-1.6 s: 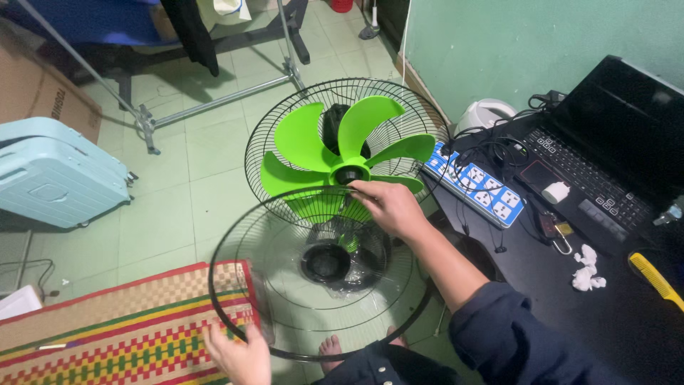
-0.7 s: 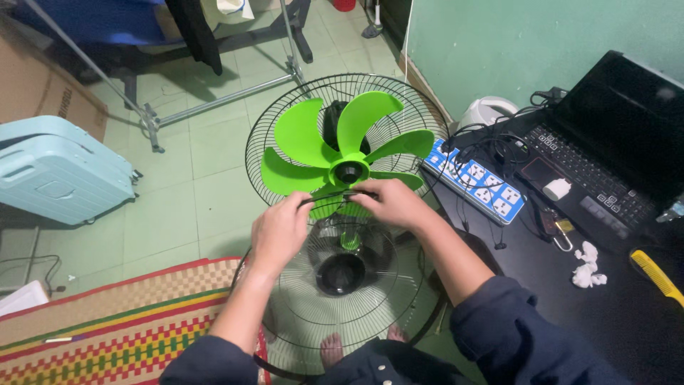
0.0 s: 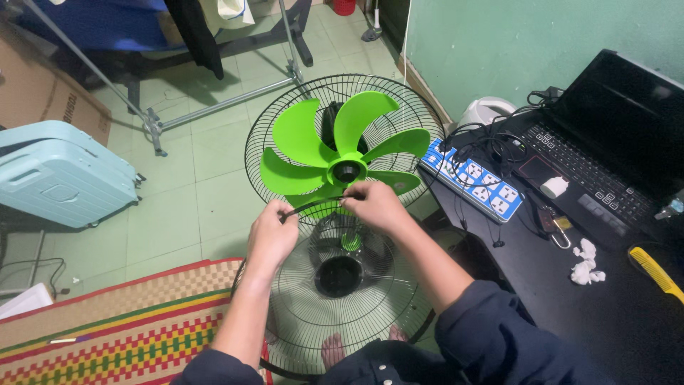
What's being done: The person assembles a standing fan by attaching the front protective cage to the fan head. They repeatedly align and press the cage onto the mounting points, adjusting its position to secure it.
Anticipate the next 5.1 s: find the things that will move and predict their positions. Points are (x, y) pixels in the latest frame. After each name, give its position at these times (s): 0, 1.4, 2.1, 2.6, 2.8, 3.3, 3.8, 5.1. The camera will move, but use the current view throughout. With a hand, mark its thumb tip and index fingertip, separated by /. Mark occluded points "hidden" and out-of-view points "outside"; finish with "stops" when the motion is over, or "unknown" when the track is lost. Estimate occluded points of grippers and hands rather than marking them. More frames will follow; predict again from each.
black wire front fan cage: (338, 278) (316, 236) (315, 242) (315, 223) (317, 222) (320, 229) (334, 238) (324, 237)
left hand: (293, 215)/(290, 214) (272, 214)/(266, 211) (300, 189)/(300, 175) (301, 187)/(300, 173) (299, 189)/(297, 177) (292, 196)/(288, 186) (303, 192)/(301, 178) (299, 194)/(298, 181)
right hand: (343, 203)/(346, 197) (347, 189)/(349, 174) (317, 186)/(320, 176) (328, 179)/(331, 165) (329, 182)/(331, 171) (336, 188)/(340, 167) (345, 182)/(348, 170) (336, 183)/(336, 172)

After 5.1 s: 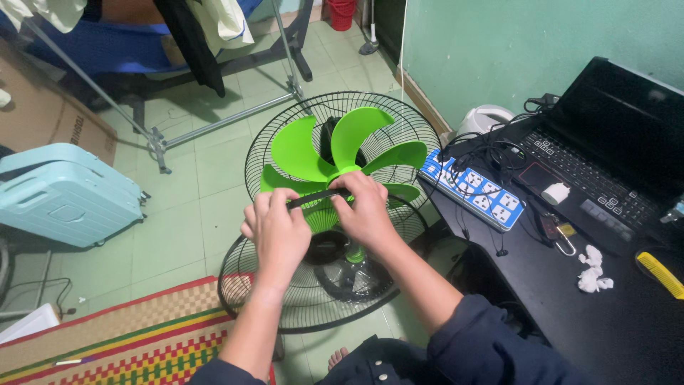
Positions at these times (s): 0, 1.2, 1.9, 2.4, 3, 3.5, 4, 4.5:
black wire front fan cage: (324, 252) (332, 247) (334, 241) (334, 241) (332, 244) (329, 247) (328, 237) (330, 258)
left hand: (297, 211)/(296, 198) (302, 210)/(299, 199) (298, 201)/(294, 193) (298, 203)/(297, 192) (315, 206)/(317, 190) (320, 198)/(314, 185) (319, 200)/(320, 184) (312, 205)/(315, 189)
right hand: (333, 199)/(333, 187) (341, 197)/(344, 186) (359, 185)/(361, 174) (361, 187)/(361, 178) (339, 200)/(339, 188) (336, 192)/(340, 182) (334, 193)/(343, 181) (335, 196)/(340, 188)

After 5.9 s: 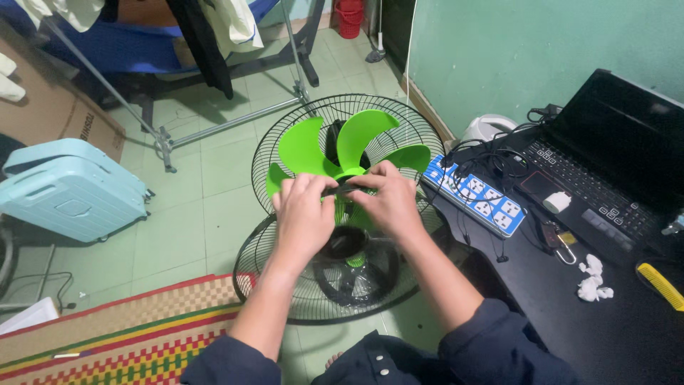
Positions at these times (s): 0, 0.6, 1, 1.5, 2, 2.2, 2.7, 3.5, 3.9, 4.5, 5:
black wire front fan cage: (341, 250) (336, 244) (334, 240) (343, 244) (337, 238) (336, 231) (337, 245) (349, 252) (343, 246) (341, 240) (334, 240)
left hand: (331, 198)/(332, 185) (321, 201)/(324, 191) (305, 199)/(305, 190) (334, 200)/(335, 185) (315, 199)/(315, 187) (292, 198)/(290, 188) (319, 197)/(322, 184) (335, 205)/(336, 190) (320, 204)/(323, 191) (293, 202)/(292, 194) (335, 194)/(337, 177)
right hand: (349, 195)/(353, 180) (346, 196)/(347, 187) (362, 188)/(365, 175) (346, 198)/(346, 182) (343, 194)/(352, 178) (373, 183)/(373, 166) (354, 192)/(355, 176) (352, 201)/(354, 186) (360, 193)/(363, 181) (366, 181)/(368, 172) (346, 191)/(348, 180)

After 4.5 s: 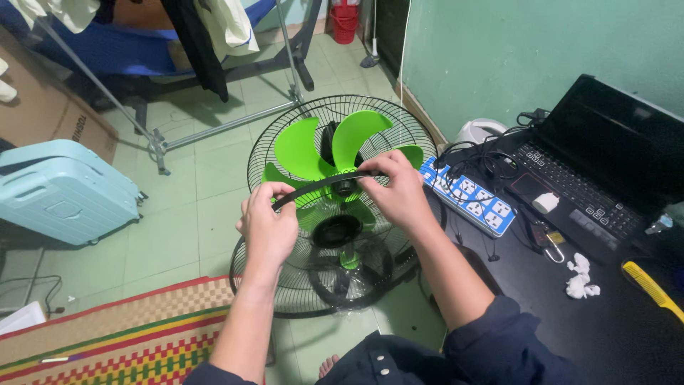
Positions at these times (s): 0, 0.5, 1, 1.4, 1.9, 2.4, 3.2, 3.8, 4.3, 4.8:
black wire front fan cage: (337, 238) (330, 238) (343, 235) (336, 245) (341, 240) (344, 242) (339, 228) (342, 240) (361, 271) (344, 266)
left hand: (289, 201)/(289, 193) (331, 193)/(333, 176) (315, 190)/(317, 180) (320, 189)/(312, 174) (330, 190)/(334, 175) (299, 196)/(298, 188) (301, 192)/(301, 181) (306, 188)/(307, 175) (285, 217)/(285, 208) (280, 222)/(274, 212)
right hand: (361, 181)/(363, 172) (342, 191)/(344, 180) (385, 179)/(386, 167) (366, 182)/(369, 170) (351, 187)/(357, 170) (381, 176)/(383, 167) (377, 171)/(383, 159) (362, 179)/(361, 164) (380, 180)/(387, 174) (354, 194)/(364, 186)

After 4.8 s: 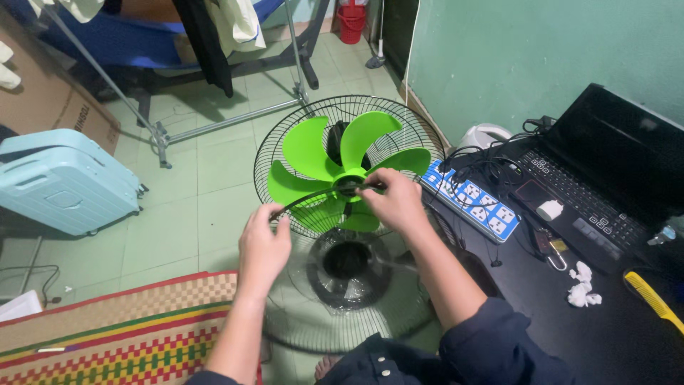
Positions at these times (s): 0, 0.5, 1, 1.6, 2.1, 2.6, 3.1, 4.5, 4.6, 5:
black wire front fan cage: (347, 264) (332, 222) (329, 232) (336, 251) (347, 234) (348, 238) (314, 250) (327, 246) (335, 249) (324, 244)
left hand: (284, 218)/(278, 208) (304, 187)/(301, 178) (260, 204)/(257, 196) (317, 193)/(316, 184) (267, 180)/(264, 175) (269, 197)/(267, 193) (283, 195)/(277, 189) (317, 199)/(313, 185) (331, 201)/(329, 187) (319, 200)/(323, 186)
right hand: (359, 192)/(369, 185) (360, 178)/(366, 167) (393, 175)/(394, 164) (351, 191)/(352, 180) (430, 174)/(432, 166) (393, 176)/(403, 160) (335, 187)/(336, 177) (346, 198)/(345, 187) (341, 200)/(339, 189) (351, 198)/(352, 180)

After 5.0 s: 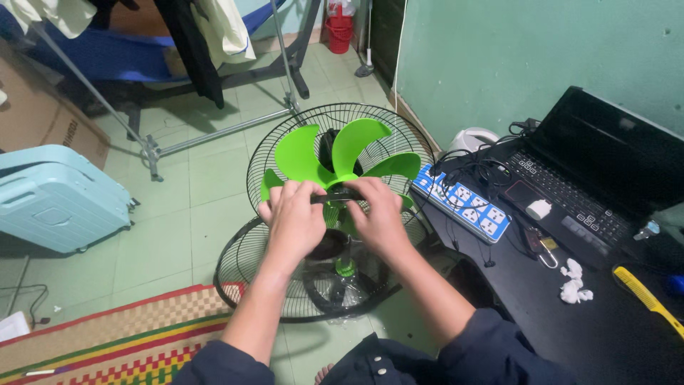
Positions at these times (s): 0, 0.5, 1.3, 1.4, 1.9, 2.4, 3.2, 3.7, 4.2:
black wire front fan cage: (323, 250) (332, 255) (335, 244) (339, 245) (339, 249) (330, 254) (322, 217) (276, 274) (198, 293)
left hand: (318, 207)/(321, 194) (308, 207)/(308, 192) (295, 200)/(290, 184) (311, 201)/(309, 185) (303, 199)/(301, 190) (243, 219)/(234, 204) (205, 201)/(203, 191) (78, 250)/(115, 257) outside
right hand: (349, 204)/(350, 187) (359, 193)/(363, 185) (376, 183)/(379, 173) (365, 190)/(369, 178) (350, 194)/(359, 177) (388, 192)/(387, 182) (461, 207)/(425, 211) (380, 244)/(361, 249) (318, 223)/(319, 241)

